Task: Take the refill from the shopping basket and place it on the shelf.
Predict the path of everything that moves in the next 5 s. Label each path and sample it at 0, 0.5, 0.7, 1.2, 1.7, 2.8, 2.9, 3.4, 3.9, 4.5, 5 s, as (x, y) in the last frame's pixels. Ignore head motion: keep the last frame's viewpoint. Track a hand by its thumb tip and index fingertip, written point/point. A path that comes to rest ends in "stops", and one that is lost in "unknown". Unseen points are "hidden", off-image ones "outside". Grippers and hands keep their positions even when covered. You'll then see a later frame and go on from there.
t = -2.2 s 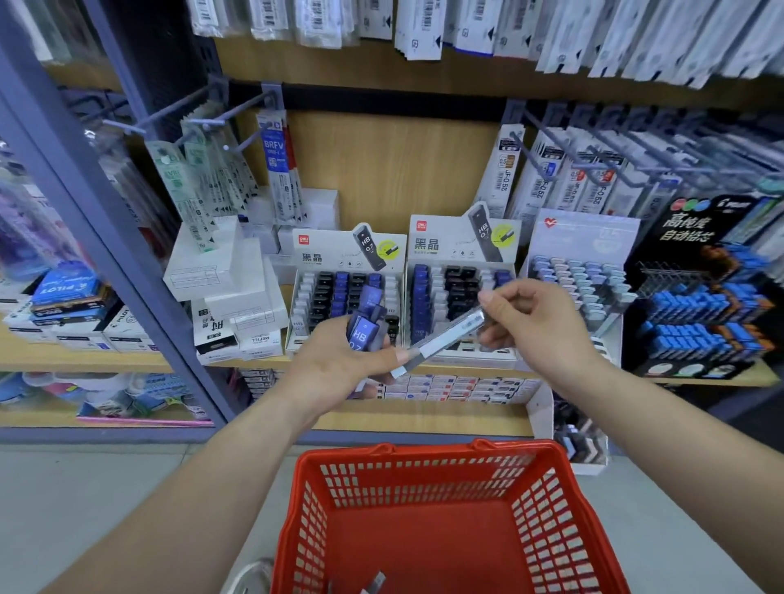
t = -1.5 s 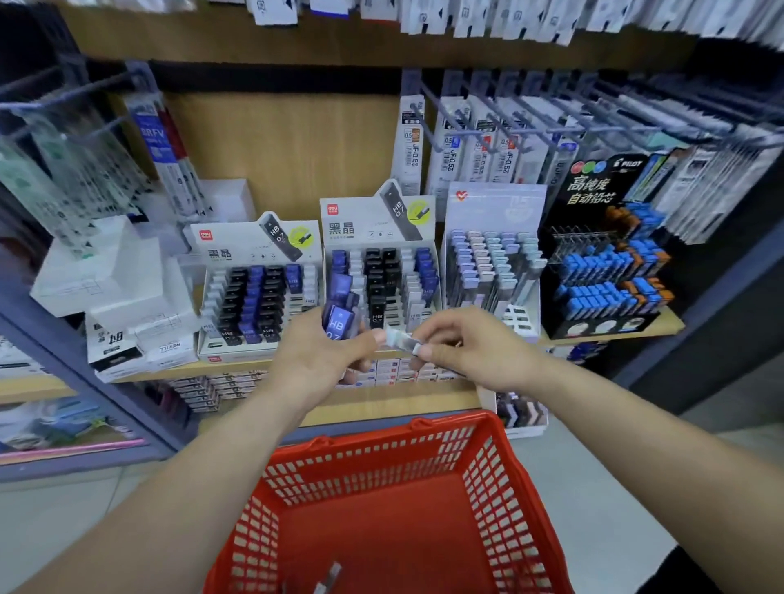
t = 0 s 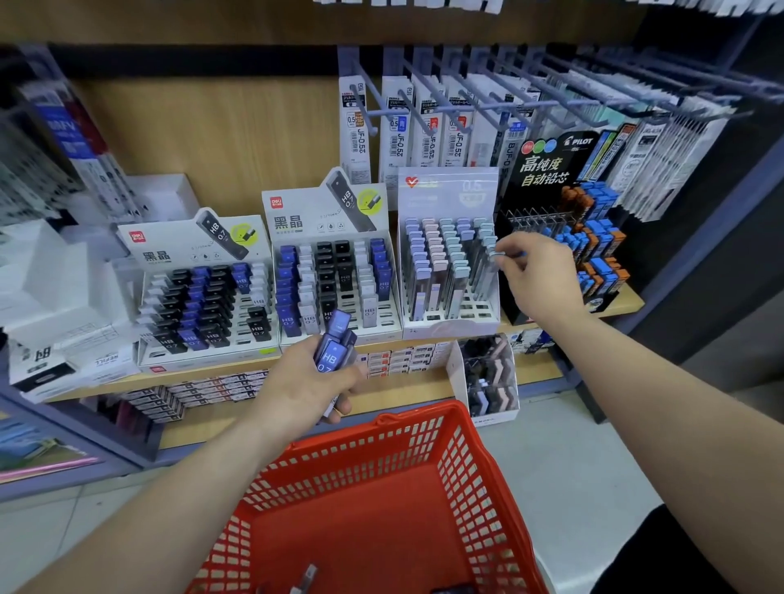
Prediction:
blue lead refill case: hidden hidden (339, 323) (361, 319) (345, 351) (391, 293) (389, 292) (387, 289) stops
blue lead refill case: (337, 325) (337, 319) (330, 317) (311, 312) (301, 310) (303, 320) (301, 320) (296, 319) (320, 323) (398, 287) (405, 289)
white lead refill case: hidden hidden hidden (313, 388) (302, 388) (305, 393) (303, 393) (299, 395) (308, 406) (315, 350) (317, 352)
blue lead refill case: (330, 354) (328, 350) (330, 356) (302, 343) (292, 342) (297, 349) (296, 349) (290, 350) (308, 356) (296, 349) (299, 351)
left hand: (364, 368)/(352, 362) (363, 364)/(352, 354) (369, 367)/(360, 356) (343, 349)/(339, 343) (324, 341)/(320, 335) (327, 355)/(319, 352) (326, 357)/(318, 352) (322, 356)/(315, 352) (341, 368)/(335, 362) (322, 360)/(317, 352) (327, 366)/(321, 357)
right hand: (502, 254)/(497, 247) (385, 305)/(382, 315) (348, 330)/(353, 337) (378, 292)/(379, 291) (353, 356)/(358, 344) (393, 278)/(394, 273) (392, 278)/(393, 273) (389, 280)/(387, 275) (316, 322)/(305, 326) (414, 260)/(408, 250) (412, 280)/(402, 275)

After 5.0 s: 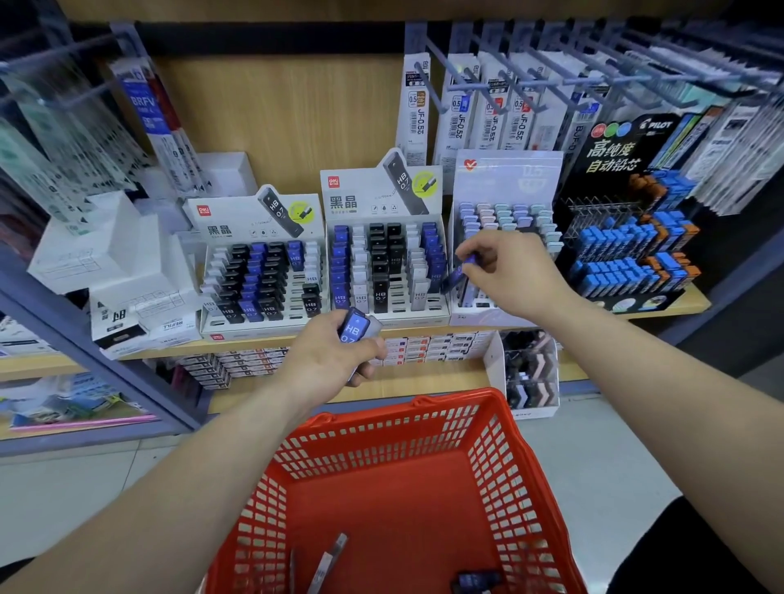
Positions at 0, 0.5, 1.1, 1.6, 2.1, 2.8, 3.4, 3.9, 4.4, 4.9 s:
blue lead refill case: (459, 273) (443, 284) (440, 280) (433, 276) stops
white lead refill case: (371, 329) (367, 327) (369, 327) (368, 327) (389, 313) (394, 333) (303, 255) (310, 267) (307, 272) (297, 273)
blue lead refill case: hidden hidden hidden hidden hidden (345, 324) (237, 308) (219, 311) (216, 310) (245, 307)
blue lead refill case: (354, 327) (348, 325) (349, 325) (348, 323) (344, 319) (332, 323) (228, 311) (213, 315) (211, 315) (238, 313)
left hand: (380, 343)/(375, 335) (374, 338)/(371, 328) (376, 336)/(372, 327) (377, 334)/(372, 324) (376, 324)/(374, 318) (359, 333)/(358, 324) (252, 320)/(258, 307) (236, 323)/(241, 309) (234, 324)/(239, 308) (265, 321)/(262, 307)
right hand: (468, 265)/(458, 259) (459, 276)/(450, 267) (453, 259)/(440, 256) (427, 272)/(419, 273) (411, 293)/(410, 290) (388, 329)/(374, 302) (308, 250)/(305, 246) (312, 266)/(309, 263) (307, 269)/(302, 272) (258, 287)/(253, 294)

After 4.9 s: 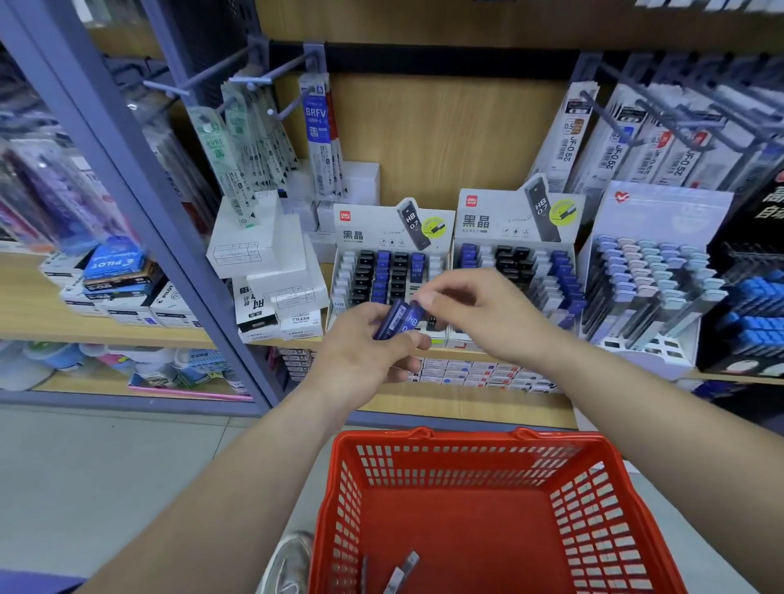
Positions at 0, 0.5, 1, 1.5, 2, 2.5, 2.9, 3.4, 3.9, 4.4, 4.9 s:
blue lead refill case: (410, 317) (444, 335) (435, 271) (416, 270) (415, 275) (422, 261) (422, 261) (422, 261) hidden hidden hidden
blue lead refill case: (392, 321) (399, 321) (374, 326) (366, 317) (376, 312) (408, 298) (416, 296) (462, 242) (415, 280) stops
left hand: (418, 332)/(412, 318) (424, 331)/(421, 323) (381, 332)/(395, 324) (364, 329)/(370, 306) (375, 322)/(371, 307) (409, 308)/(411, 291) (425, 291)/(412, 279) (404, 340)/(392, 291) (399, 337)/(391, 291) stops
right hand: (420, 299)/(413, 305) (465, 333)/(467, 330) (449, 260)/(443, 248) (425, 268)/(420, 263) (417, 262)/(412, 262) (426, 287)/(420, 277) (424, 317)/(433, 296) (467, 248)/(459, 209) (416, 265)/(416, 262) (418, 269)/(418, 267) (410, 273)/(412, 270)

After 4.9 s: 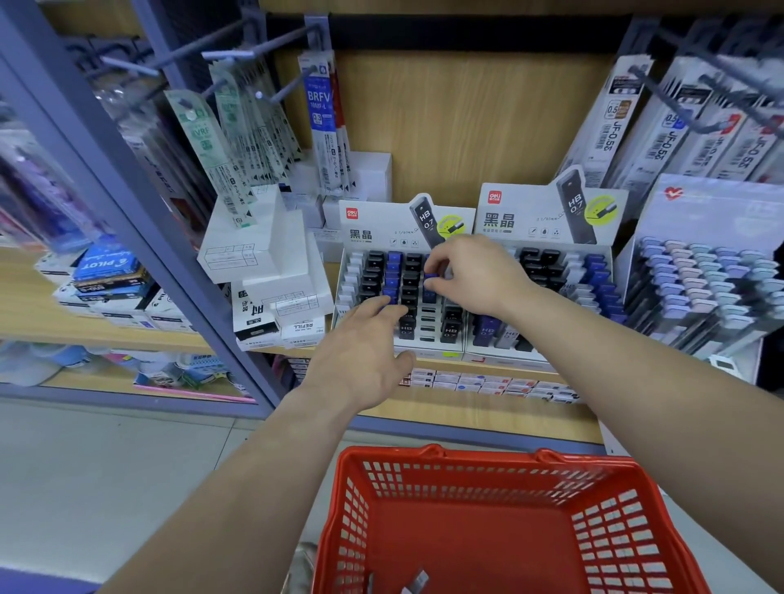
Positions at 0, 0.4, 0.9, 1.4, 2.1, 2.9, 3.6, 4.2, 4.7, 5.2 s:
blue lead refill case: hidden hidden outside outside outside outside outside outside outside (504, 586)
blue lead refill case: hidden hidden hidden hidden hidden outside outside outside outside (476, 558)
bunch of lead refill tubes: (415, 583) (415, 583) (415, 583) (404, 590) outside outside outside outside outside (445, 564)
left hand: (411, 347)/(402, 297) (386, 413)/(383, 376) outside/(398, 574) outside/(393, 581) outside outside outside outside outside (469, 562)/(473, 569)
right hand: (424, 279)/(426, 275) (468, 354)/(471, 342) (499, 579)/(499, 556) outside outside outside outside outside outside (479, 588)/(477, 571)

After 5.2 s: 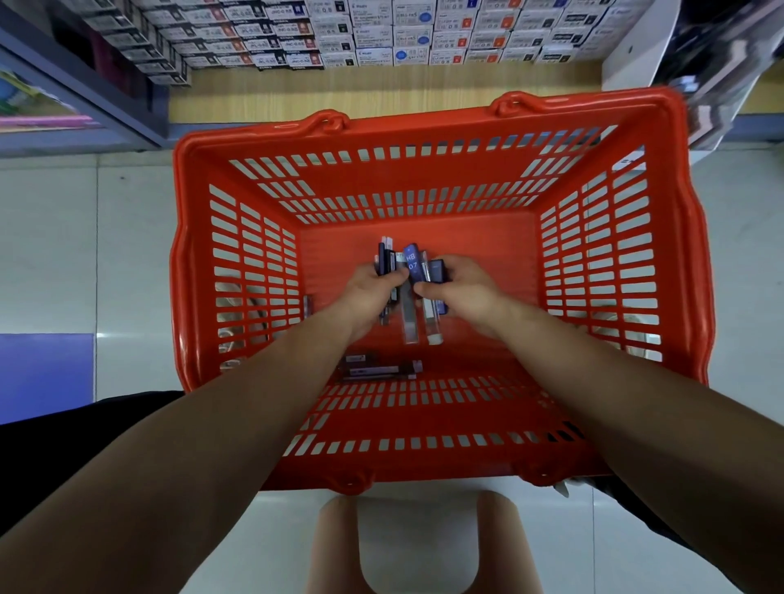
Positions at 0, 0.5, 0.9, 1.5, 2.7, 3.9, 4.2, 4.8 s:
blue lead refill case: (437, 282) (435, 280) (429, 280) (445, 250) hidden outside hidden hidden
blue lead refill case: (414, 263) (413, 259) (408, 269) (397, 246) hidden hidden hidden hidden
pale blue lead refill tube: (430, 312) (425, 309) (408, 315) (381, 319) hidden hidden hidden hidden
bunch of lead refill tubes: (387, 277) (392, 276) (391, 286) (376, 267) hidden outside outside hidden
left hand: (407, 268)/(410, 274) (421, 263)/(415, 268) (425, 273)/(419, 273) (415, 254)/(396, 249) unknown
right hand: (415, 289)/(416, 275) (409, 287)/(411, 271) (420, 285)/(408, 269) (459, 254)/(453, 246) unknown

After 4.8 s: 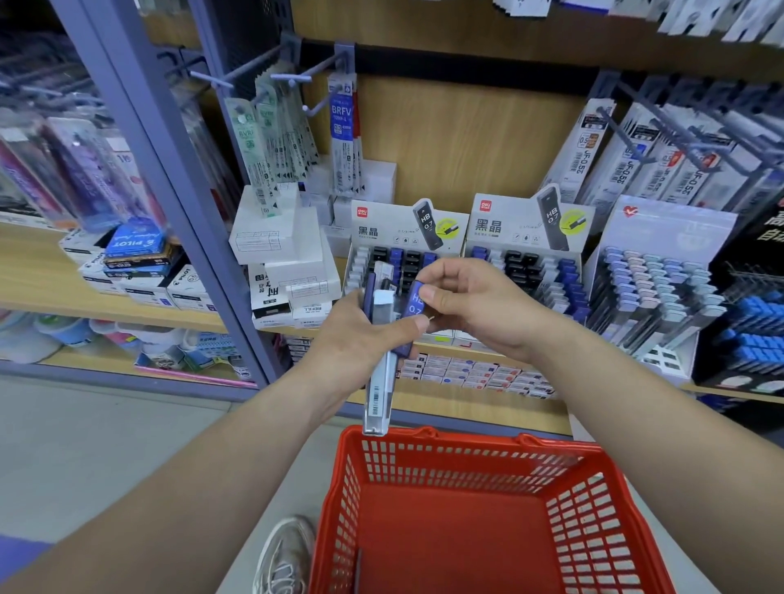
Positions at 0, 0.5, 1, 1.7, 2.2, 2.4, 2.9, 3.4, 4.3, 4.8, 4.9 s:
blue lead refill case: (413, 314) (432, 280) (427, 290) stops
pale blue lead refill tube: (381, 371) (368, 368) (370, 363) (409, 380) (539, 385) (576, 348) (611, 401) (724, 374) (725, 341) (703, 333) (711, 332)
bunch of lead refill tubes: (375, 349) (360, 345) (360, 342) (396, 360) (479, 399) (476, 382) (515, 366) (565, 387) (562, 395) (547, 396) (548, 396)
left hand: (426, 320)/(414, 305) (398, 321)/(385, 316) (398, 310)/(391, 320) (443, 335)/(437, 325) (537, 385)/(517, 378) (532, 368)/(510, 356) (564, 343)/(540, 340) (608, 367)/(590, 370) (602, 379)/(588, 375) (592, 378)/(577, 374) (593, 377)/(577, 372)
right hand: (420, 295)/(414, 293) (440, 271)/(440, 267) (426, 285)/(428, 281) (426, 313)/(427, 317) (573, 334)/(562, 323) (632, 323)/(616, 319) (586, 376)/(591, 382) (727, 354)/(724, 315) (748, 324)/(744, 314) (723, 313)/(715, 306) (728, 309)/(723, 301)

